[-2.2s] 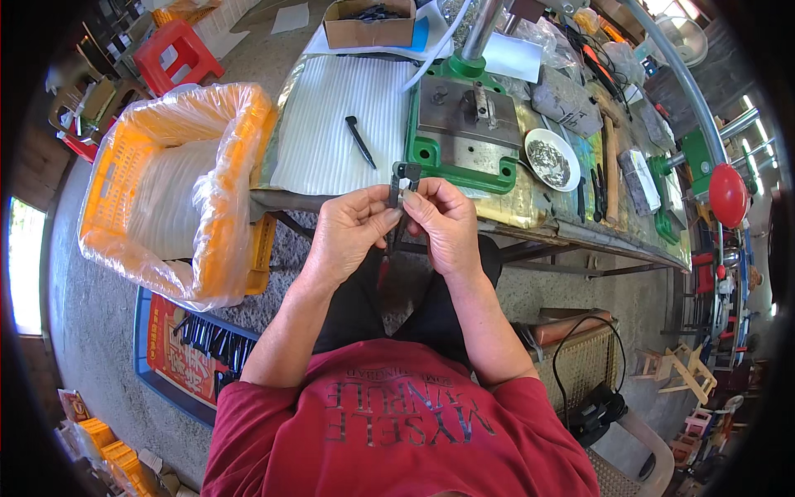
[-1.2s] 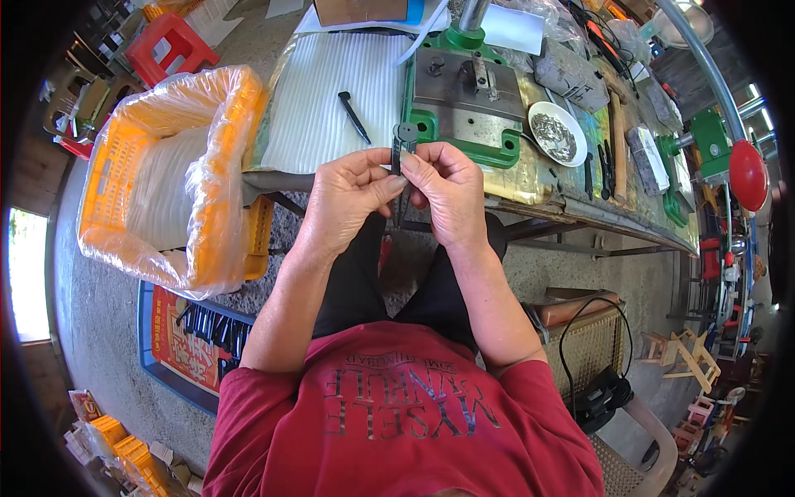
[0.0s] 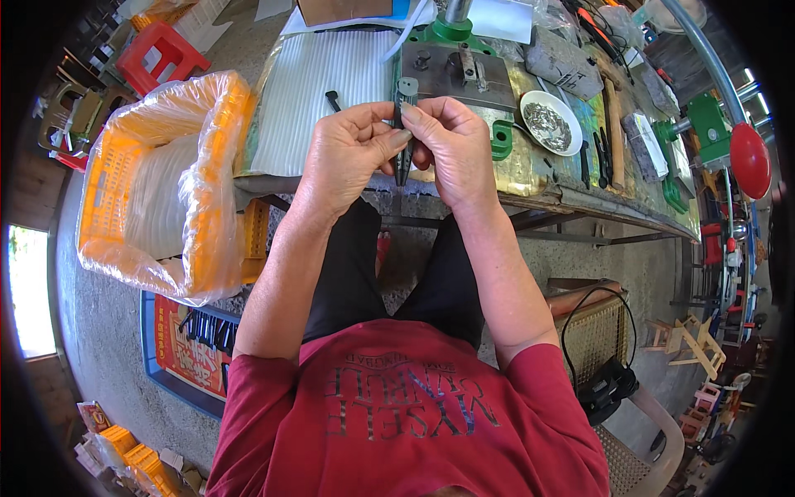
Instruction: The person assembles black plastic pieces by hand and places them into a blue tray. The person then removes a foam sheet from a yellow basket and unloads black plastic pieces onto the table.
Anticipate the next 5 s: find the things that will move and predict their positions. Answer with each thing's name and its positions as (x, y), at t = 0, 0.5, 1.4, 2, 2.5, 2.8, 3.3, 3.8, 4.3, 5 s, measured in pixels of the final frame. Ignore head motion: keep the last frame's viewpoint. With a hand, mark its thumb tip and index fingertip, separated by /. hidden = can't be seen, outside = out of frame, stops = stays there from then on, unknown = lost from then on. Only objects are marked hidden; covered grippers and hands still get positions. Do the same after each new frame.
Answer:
black plastic piece: (397, 122) (420, 109) (433, 105) (434, 101) (424, 99) (419, 101) (404, 104) (285, 104) (292, 114) (292, 114)
black plastic piece: (406, 129) (414, 120) (415, 118) (415, 116) (415, 113) (417, 115) (411, 119) (430, 157) stops
black plastic piece: (335, 104) (335, 104) (335, 104) (335, 104) (335, 104) (335, 104) (335, 104) (335, 104) (336, 115) (386, 99)
left hand: (407, 129)/(408, 113) (415, 121)/(417, 105) (416, 120)/(418, 100) (416, 118)/(419, 96) (416, 114)/(416, 94) (417, 115)/(417, 96) (409, 123)/(411, 101) (297, 118)/(288, 105) (353, 115)/(334, 119) (383, 122)/(387, 113)
right hand: (411, 108)/(414, 117) (417, 97)/(420, 107) (418, 95)/(420, 104) (419, 92)/(424, 103) (419, 91)/(421, 100) (420, 93)/(425, 102) (418, 99)/(422, 109) (438, 130)/(443, 137) (440, 140)/(444, 145) (434, 136)/(438, 141)

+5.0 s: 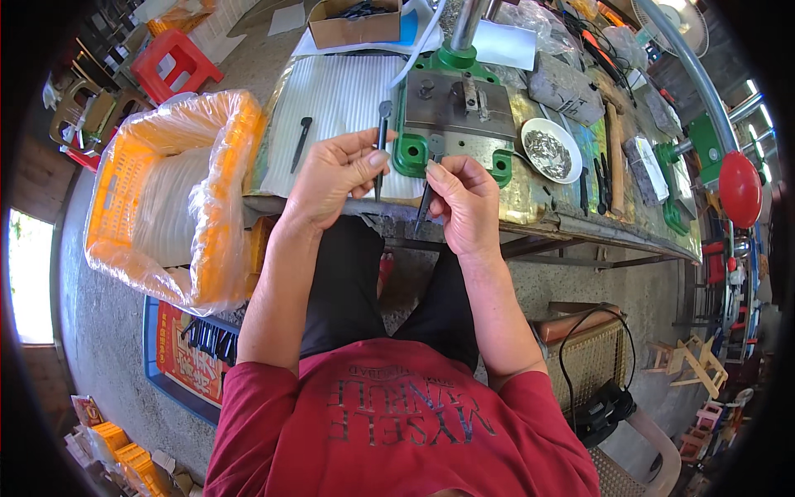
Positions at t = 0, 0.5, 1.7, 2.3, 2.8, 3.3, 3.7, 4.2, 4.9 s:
black plastic piece: (429, 186) (428, 186) (426, 169) (427, 165) stops
black plastic piece: (381, 147) (407, 173) (416, 165) (419, 160) (420, 159) stops
left hand: (386, 151)/(391, 141) (413, 173)/(413, 165) (426, 174)/(426, 155) (428, 170)/(428, 150) (430, 167)/(431, 151) (432, 165)/(434, 149) (428, 157)/(431, 150) stops
right hand: (435, 166)/(439, 171) (435, 164)/(439, 172) (437, 150)/(439, 158) (438, 146)/(441, 155) (438, 144)/(440, 153) (436, 142)/(440, 151) stops

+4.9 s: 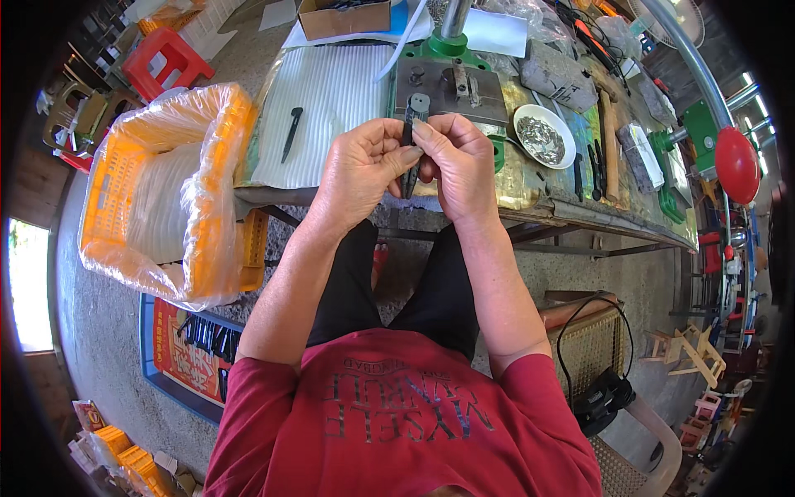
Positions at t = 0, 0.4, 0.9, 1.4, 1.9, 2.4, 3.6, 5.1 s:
black plastic piece: (416, 145) (424, 148) (432, 155) (429, 156) (429, 159) (427, 151) (430, 42) (446, 43)
black plastic piece: (407, 139) (394, 141) (355, 128) (341, 115) (337, 117) (334, 123) stops
left hand: (418, 145)/(420, 138) (403, 142)/(405, 131) (367, 130)/(365, 126) (344, 130)/(334, 121) (342, 125)/(329, 116) (417, 171)/(414, 168) (446, 56)/(442, 50) (450, 60)/(448, 55)
right hand: (423, 124)/(426, 133) (435, 126)/(432, 133) (450, 131)/(448, 139) (447, 132)/(441, 138) (448, 135)/(441, 138) (441, 139)/(430, 138) (485, 177)/(477, 167) (511, 176)/(502, 166)

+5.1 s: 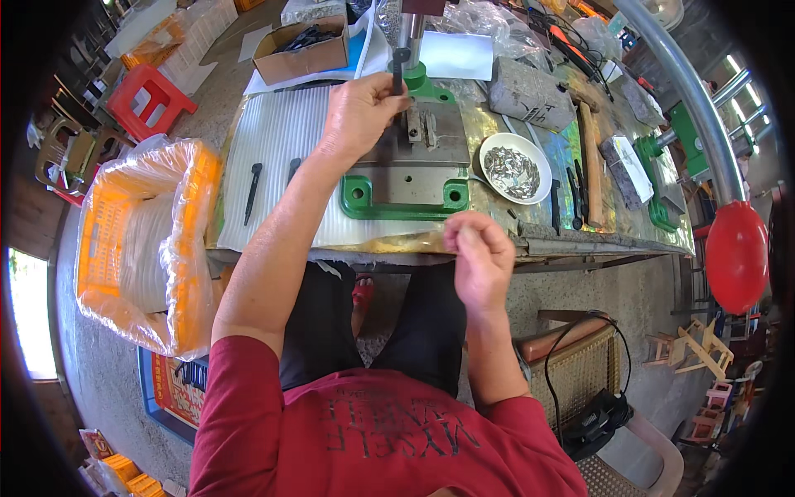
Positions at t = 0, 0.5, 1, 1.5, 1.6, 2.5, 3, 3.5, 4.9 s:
black plastic piece: (397, 80) (406, 86) (412, 84) (413, 84) (411, 82) (343, 84) (317, 114) (360, 187) (381, 233)
press lever with red knob: (737, 256) (717, 246) (725, 248) (570, 205) (604, 224) (689, 263) (735, 253) stops
left hand: (403, 98)/(401, 92) (406, 99)/(410, 91) (408, 99)/(412, 91) (412, 105)/(408, 93) (413, 104)/(408, 92) (362, 90)/(362, 87) (338, 125)/(344, 118) (365, 208)/(378, 198) (292, 181)/(287, 180)

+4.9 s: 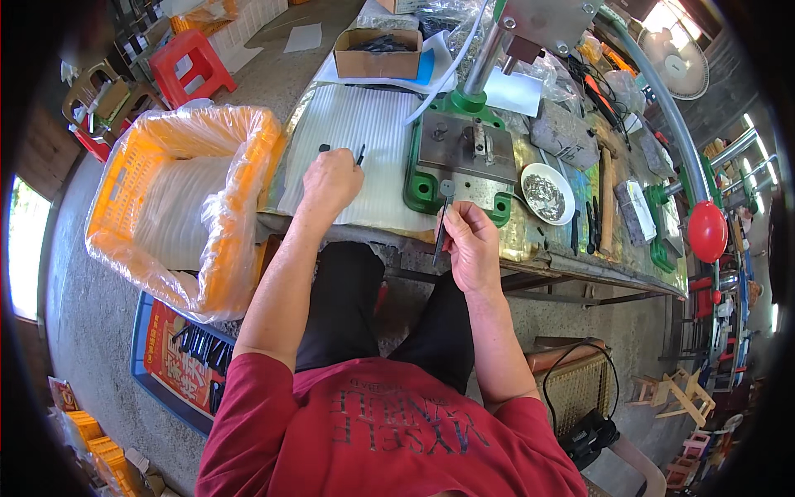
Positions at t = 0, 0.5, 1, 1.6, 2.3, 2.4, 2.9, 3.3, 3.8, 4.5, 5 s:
black plastic piece: (442, 224) (433, 234) (431, 241) (429, 246) (429, 248) (429, 248) (430, 246) (431, 236) (434, 235) stops
black plastic piece: (359, 158) (386, 199) (404, 229) (413, 234) (420, 238) (420, 237) (422, 239) (424, 229) stops
left hand: (355, 167)/(348, 166) (389, 194)/(392, 186) (415, 235)/(412, 222) (421, 238)/(425, 224) (420, 244)/(431, 231) (420, 244)/(430, 231) (423, 244)/(433, 230) (427, 230)/(436, 217) (434, 229)/(444, 212) (432, 239)/(434, 215) (438, 236)/(439, 212)
right hand: (452, 210)/(447, 211) (446, 218)/(439, 219) (438, 230)/(435, 231) (440, 236)/(432, 236) (438, 239)/(430, 238) (436, 240)/(431, 237) (434, 239)/(433, 234) (436, 226)/(438, 225) (439, 220)/(439, 220) unknown

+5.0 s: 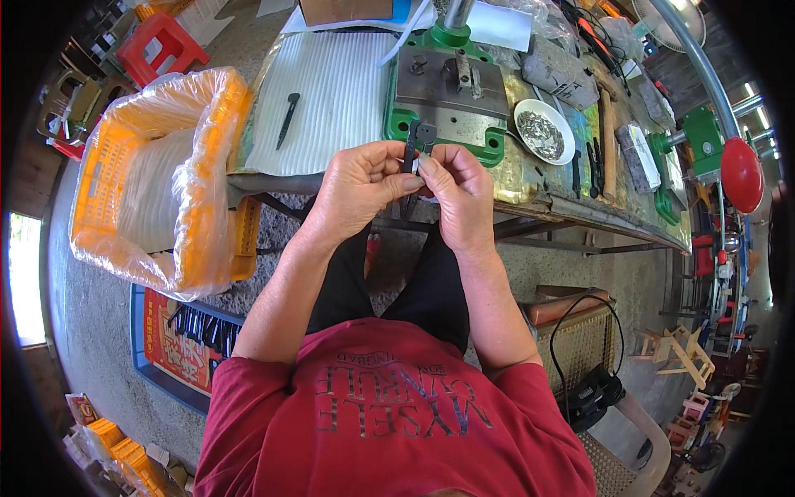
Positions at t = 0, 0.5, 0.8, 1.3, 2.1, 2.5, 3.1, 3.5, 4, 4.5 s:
black plastic piece: (419, 171) (421, 168) (420, 164) (421, 161) (430, 146) (437, 134) (440, 133) (440, 132) stops
black plastic piece: (407, 164) (408, 160) (410, 158) (412, 156) (421, 140) (428, 126) (430, 125) stops
left hand: (421, 178)/(421, 152) (423, 174)/(423, 148) (425, 172)/(424, 146) (427, 169)/(427, 142) (432, 150)/(434, 131) (443, 138)/(441, 115) (445, 139)/(441, 115) (444, 138)/(441, 115) (445, 135)/(441, 112) (450, 133)/(448, 110)
right hand: (426, 160)/(428, 161) (428, 155)/(429, 156) (430, 152)/(431, 153) (431, 149)/(431, 151) (438, 131)/(440, 135) (447, 117)/(449, 121) (449, 116)/(451, 120) (449, 114)/(450, 120) (451, 111)/(452, 117) (454, 111)/(454, 114)

